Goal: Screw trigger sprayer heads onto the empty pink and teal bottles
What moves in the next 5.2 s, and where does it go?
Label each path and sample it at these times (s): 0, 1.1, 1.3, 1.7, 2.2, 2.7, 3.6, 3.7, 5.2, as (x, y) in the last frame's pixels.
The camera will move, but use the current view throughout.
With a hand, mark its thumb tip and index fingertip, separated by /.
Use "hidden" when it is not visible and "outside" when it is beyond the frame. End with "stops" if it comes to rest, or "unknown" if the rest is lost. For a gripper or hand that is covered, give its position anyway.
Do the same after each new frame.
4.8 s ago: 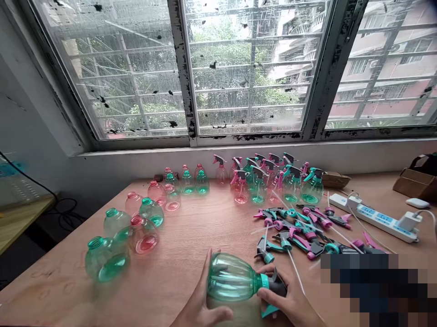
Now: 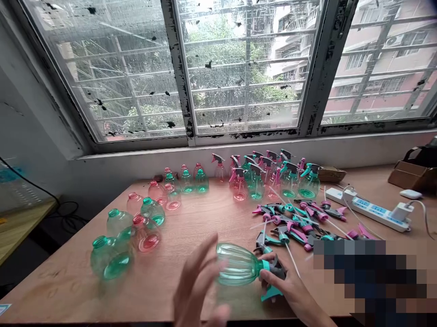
left hand: (230, 286)/(213, 243) (236, 278)/(223, 240) (237, 283)/(217, 237) (236, 283)/(219, 240) (232, 280)/(217, 240) (227, 290)/(213, 243) (227, 295)/(214, 242) (223, 286)/(214, 244) (229, 290)/(212, 243)

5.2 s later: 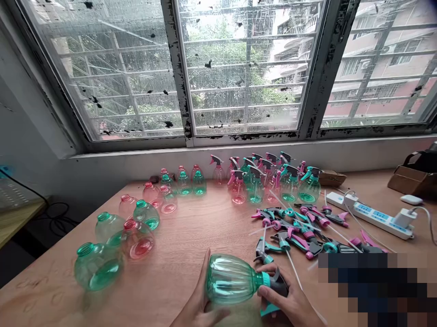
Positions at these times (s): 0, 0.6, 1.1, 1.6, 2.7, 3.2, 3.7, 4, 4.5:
right hand: (258, 288)/(257, 276) (258, 288)/(257, 277) (258, 289)/(257, 278) (257, 289)/(257, 277) (258, 289)/(257, 279) (259, 287)/(257, 277) (258, 291)/(257, 279) (259, 286)/(258, 276) (260, 284)/(261, 290)

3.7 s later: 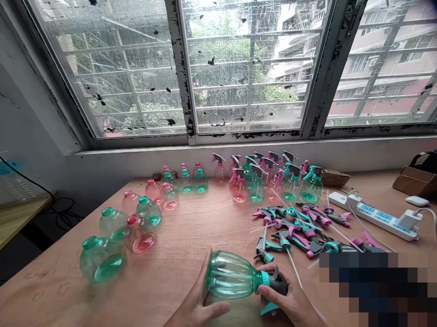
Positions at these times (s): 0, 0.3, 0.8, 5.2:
teal ribbed bottle: (231, 275) (233, 275) (233, 276) (217, 183)
teal and grey trigger sprayer head: (275, 285) (276, 283) (275, 287) (217, 161)
pink ribbed bottle: (199, 170) (199, 170) (199, 170) (190, 173)
left hand: (224, 303)/(212, 249) (225, 300)/(212, 248) (225, 299)/(213, 248) (195, 154)/(191, 145)
right hand: (257, 287)/(257, 276) (258, 282)/(257, 273) (259, 281)/(260, 286) (268, 306)/(258, 299)

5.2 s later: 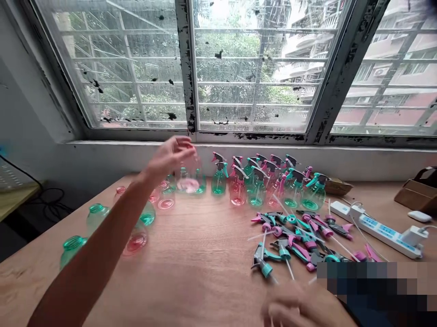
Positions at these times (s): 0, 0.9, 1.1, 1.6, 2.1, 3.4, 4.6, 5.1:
pink ribbed bottle: (189, 173) (224, 278) (224, 275) (229, 272) (219, 265) (221, 271) (223, 268) (222, 274)
pink and grey trigger sprayer head: (262, 221) (256, 199) (286, 198) (299, 237) (270, 243) (274, 302) (278, 291) (279, 291)
left hand: (196, 152)/(192, 142) (235, 292)/(223, 254) (236, 302)/(219, 251) (231, 296)/(221, 250) (225, 281)/(206, 248) (210, 283)/(200, 244) unknown
right hand: outside/(256, 318) (253, 194)/(255, 186) (280, 196)/(294, 181) (289, 226)/(321, 220) (257, 239)/(258, 214) (248, 294)/(250, 289) (253, 285)/(250, 282) (251, 283)/(249, 279)

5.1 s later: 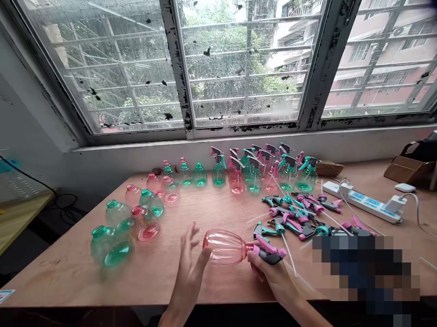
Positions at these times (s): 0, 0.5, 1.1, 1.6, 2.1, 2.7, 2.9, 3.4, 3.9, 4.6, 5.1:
left hand: (206, 247)/(198, 227) (221, 265)/(207, 234) (223, 269)/(207, 233) (222, 271)/(207, 233) (222, 270)/(211, 232) (221, 272)/(207, 232) (220, 274)/(203, 233) (223, 276)/(207, 232) stops
right hand: (248, 251)/(247, 250) (253, 252)/(251, 251) (251, 252)/(252, 260) (252, 251)/(251, 259) (250, 254)/(248, 256) (249, 254)/(249, 251) (248, 256)/(248, 260) (247, 256)/(249, 266) stops

